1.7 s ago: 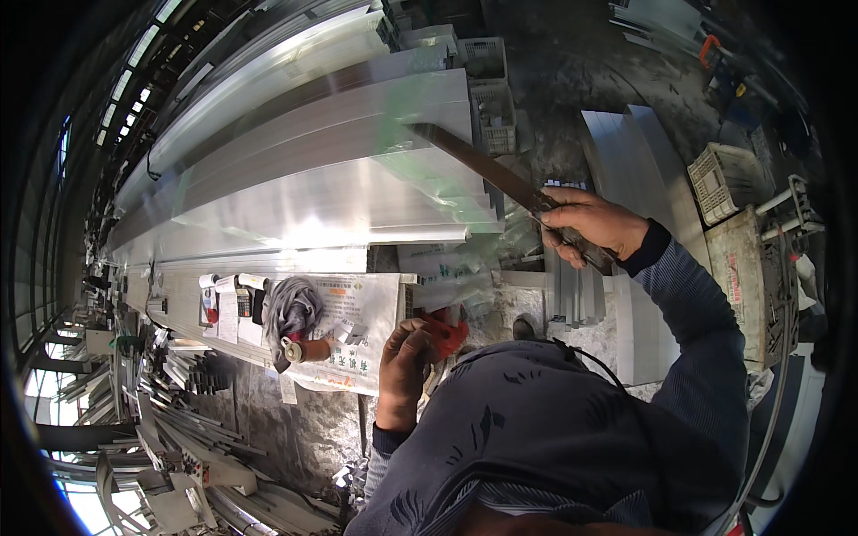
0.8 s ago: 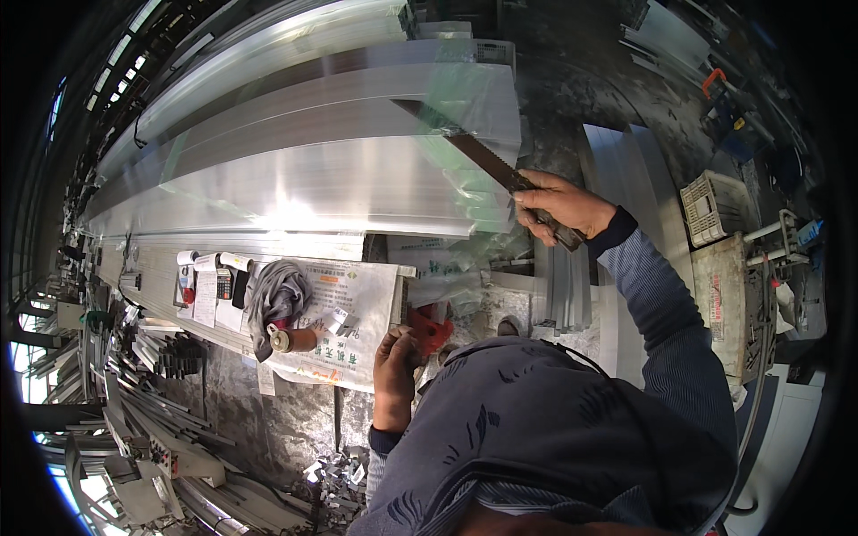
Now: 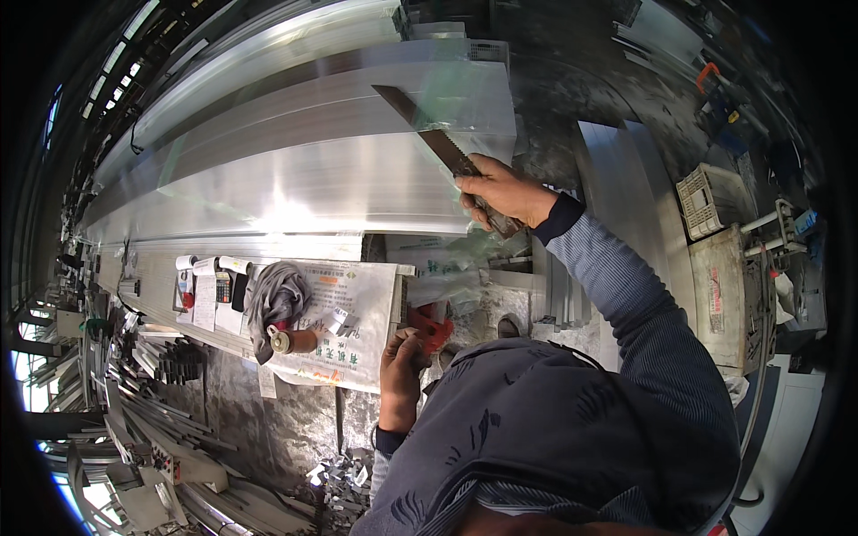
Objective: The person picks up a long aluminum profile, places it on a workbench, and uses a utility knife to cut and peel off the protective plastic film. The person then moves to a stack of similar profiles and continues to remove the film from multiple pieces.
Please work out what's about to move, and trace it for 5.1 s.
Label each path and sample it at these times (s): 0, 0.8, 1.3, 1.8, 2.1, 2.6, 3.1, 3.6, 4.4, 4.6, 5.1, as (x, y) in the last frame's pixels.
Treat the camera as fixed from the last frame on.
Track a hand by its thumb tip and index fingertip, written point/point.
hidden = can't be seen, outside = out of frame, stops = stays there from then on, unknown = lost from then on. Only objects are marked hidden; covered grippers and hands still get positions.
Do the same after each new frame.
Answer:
long serrated knife: (446, 153) (432, 194) (570, 157) (575, 115) (567, 219) (607, 173) (526, 240) (548, 265) (535, 258) (510, 275) (398, 294)
green plastic end wrap: (449, 123) (464, 175) (464, 175) (464, 175) (464, 175) (464, 175) (458, 193) stops
left hand: (412, 336)/(416, 335) (393, 341)/(397, 337) (410, 329)/(414, 328) (403, 355)/(405, 352) (408, 351)/(413, 350) (428, 328)/(433, 328) (429, 327)/(434, 327) (442, 325)/(449, 324) (461, 330)/(463, 328) (453, 352)/(455, 349) (396, 413)/(400, 411)
right hand: (460, 183)/(462, 185) (505, 257)/(484, 215) (649, 213)/(620, 180) (568, 125)/(571, 109) (567, 240)/(566, 239) (608, 255)/(611, 233) (573, 284)/(571, 266) (581, 293)/(578, 280) (582, 289)/(575, 273) (558, 298)/(546, 279) (454, 332)/(450, 323)

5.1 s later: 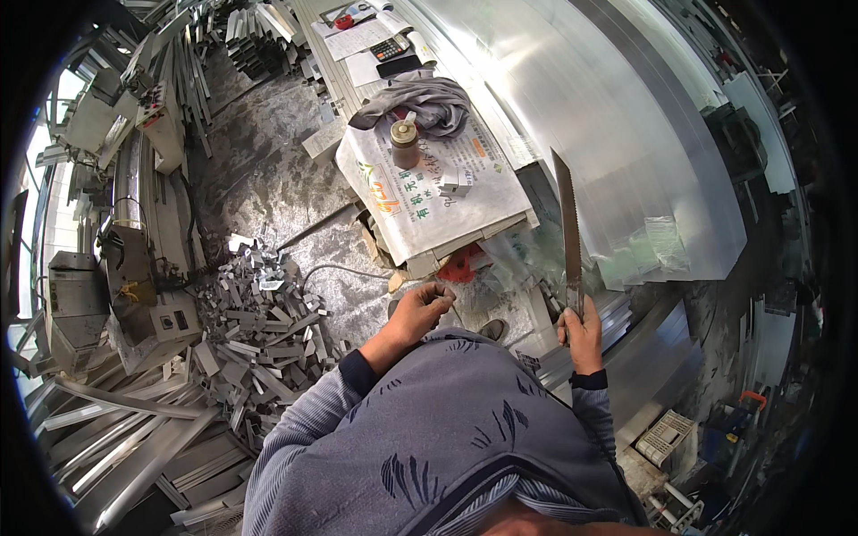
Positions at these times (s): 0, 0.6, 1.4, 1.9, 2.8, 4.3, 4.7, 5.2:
long serrated knife: (571, 239) (548, 24) outside outside outside (296, 50) (239, 53) (240, 55)
left hand: (449, 300)/(451, 302) (283, 293)/(287, 292) (233, 180)/(234, 182) (245, 126)/(246, 128) (253, 79)/(253, 82) (228, 102)/(230, 104) (188, 94)/(191, 95) (179, 85)/(182, 85)
right hand: (568, 308)/(568, 298) (548, 66)/(567, 52) outside outside outside (283, 79)/(292, 76) (239, 68)/(247, 64) (233, 67)/(239, 66)

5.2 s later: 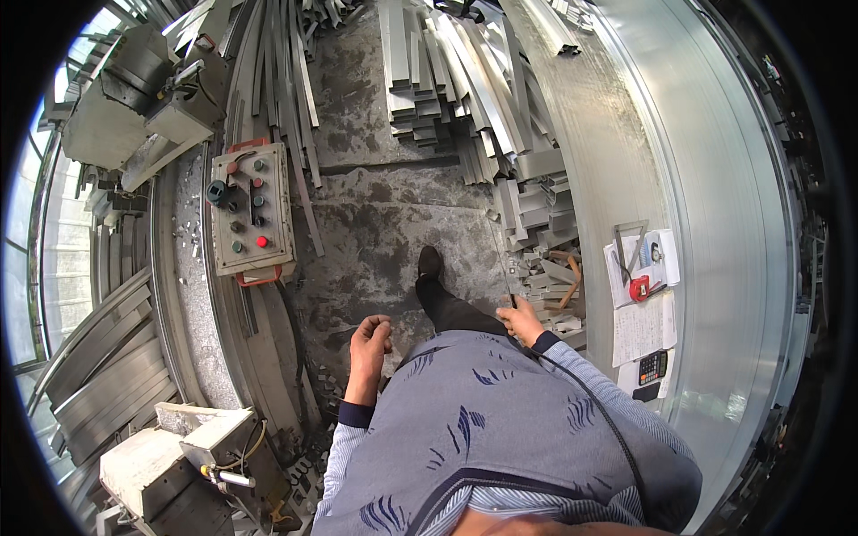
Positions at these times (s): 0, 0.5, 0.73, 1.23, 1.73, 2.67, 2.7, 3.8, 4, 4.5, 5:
long serrated knife: (507, 271) (454, 150) (484, 168) (415, 40) (361, 8) outside outside outside outside outside outside
left hand: (388, 323)/(391, 321) (374, 176)/(377, 181) (360, 123)/(363, 127) (266, 68)/(269, 71) (274, 31)/(276, 33) outside outside outside outside outside outside
right hand: (500, 311)/(501, 300) (462, 203)/(473, 196) (467, 185)/(471, 189) (401, 59)/(410, 61) (356, 18)/(361, 20) outside outside outside outside outside outside

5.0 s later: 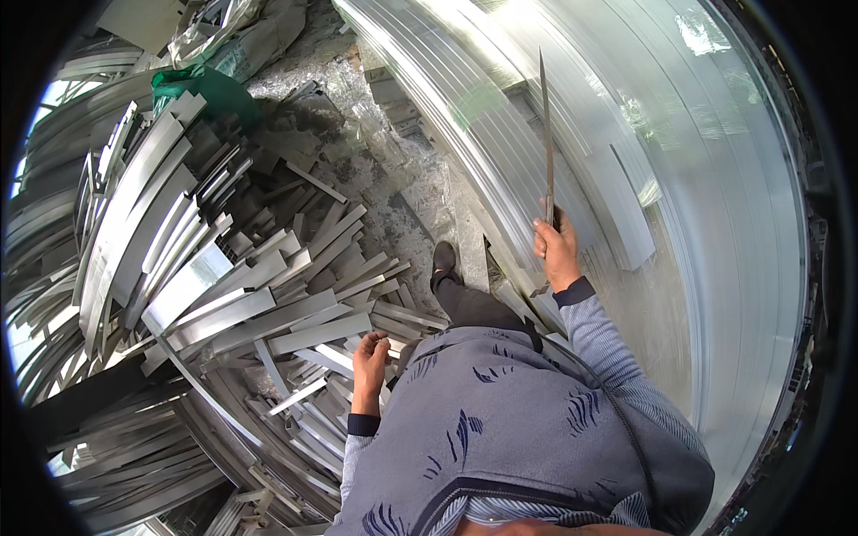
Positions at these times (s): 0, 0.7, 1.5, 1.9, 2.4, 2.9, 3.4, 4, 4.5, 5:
long serrated knife: (548, 150) (741, 88) (755, 76) (700, 7) outside (566, 52) (536, 79) (573, 98) (558, 71) (538, 42)
crumpled green plastic film strip: (700, 33) (700, 33) (705, 32) outside outside outside outside outside outside outside
left hand: (383, 341)/(384, 338) (339, 117)/(342, 119) (335, 84)/(336, 88) (384, 38)/(384, 43) outside outside unknown
right hand: (538, 226)/(539, 207) (692, 82)/(695, 84) (718, 60)/(721, 66) outside outside (497, 53)/(500, 54) (465, 75)/(468, 80) (492, 93)/(499, 95) (511, 94)/(518, 94) (499, 65)/(507, 65)

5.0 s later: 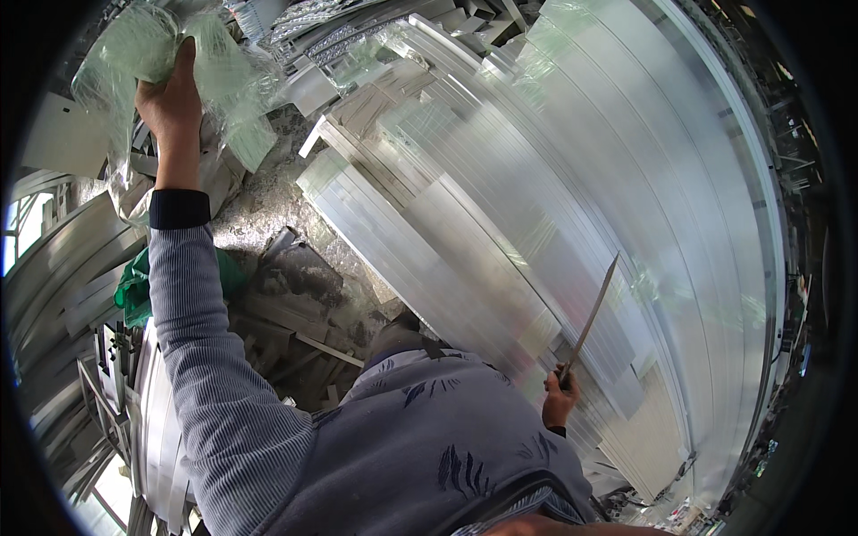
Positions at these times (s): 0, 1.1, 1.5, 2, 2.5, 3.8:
long serrated knife: (587, 326) (665, 142) (661, 68) (660, 51) (643, 29) (630, 73)
left hand: (192, 46)/(180, 46) (449, 240)/(441, 220) stops
right hand: (551, 375)/(557, 367) (697, 205)/(698, 212) (702, 102)/(710, 109) (697, 70)/(708, 73) (677, 42)/(687, 42) (671, 94)/(684, 100)

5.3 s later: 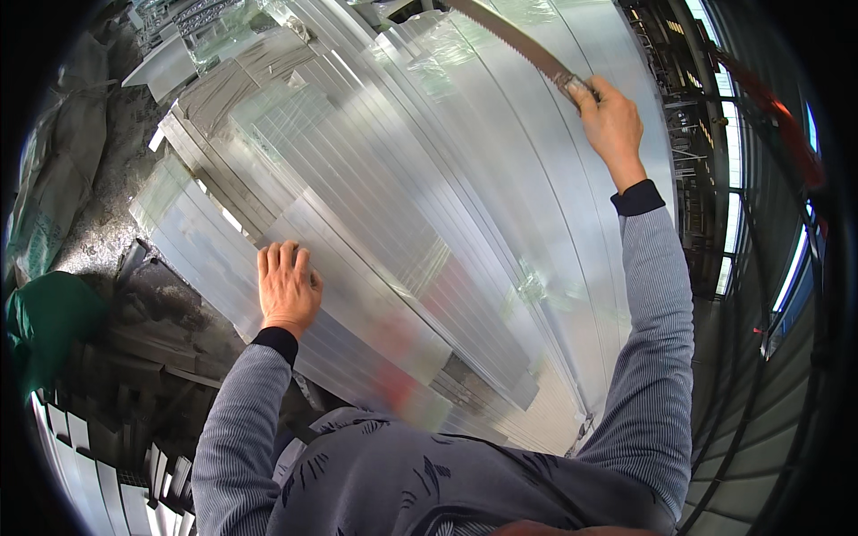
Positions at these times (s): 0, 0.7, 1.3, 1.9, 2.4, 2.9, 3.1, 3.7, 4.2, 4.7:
long serrated knife: (520, 42) (509, 87) (505, 76) (527, 12) (504, 156) (482, 109) (492, 114) (463, 90) (460, 85) (484, 85)
right hand: (578, 85)/(588, 94) (553, 116)/(564, 126) (547, 102)/(557, 110) (530, 14)/(541, 18) (545, 179)/(555, 185) (523, 131)/(535, 138) (531, 136)/(541, 145) (505, 115)/(516, 122) (501, 108)/(511, 117) (533, 107)/(543, 117)

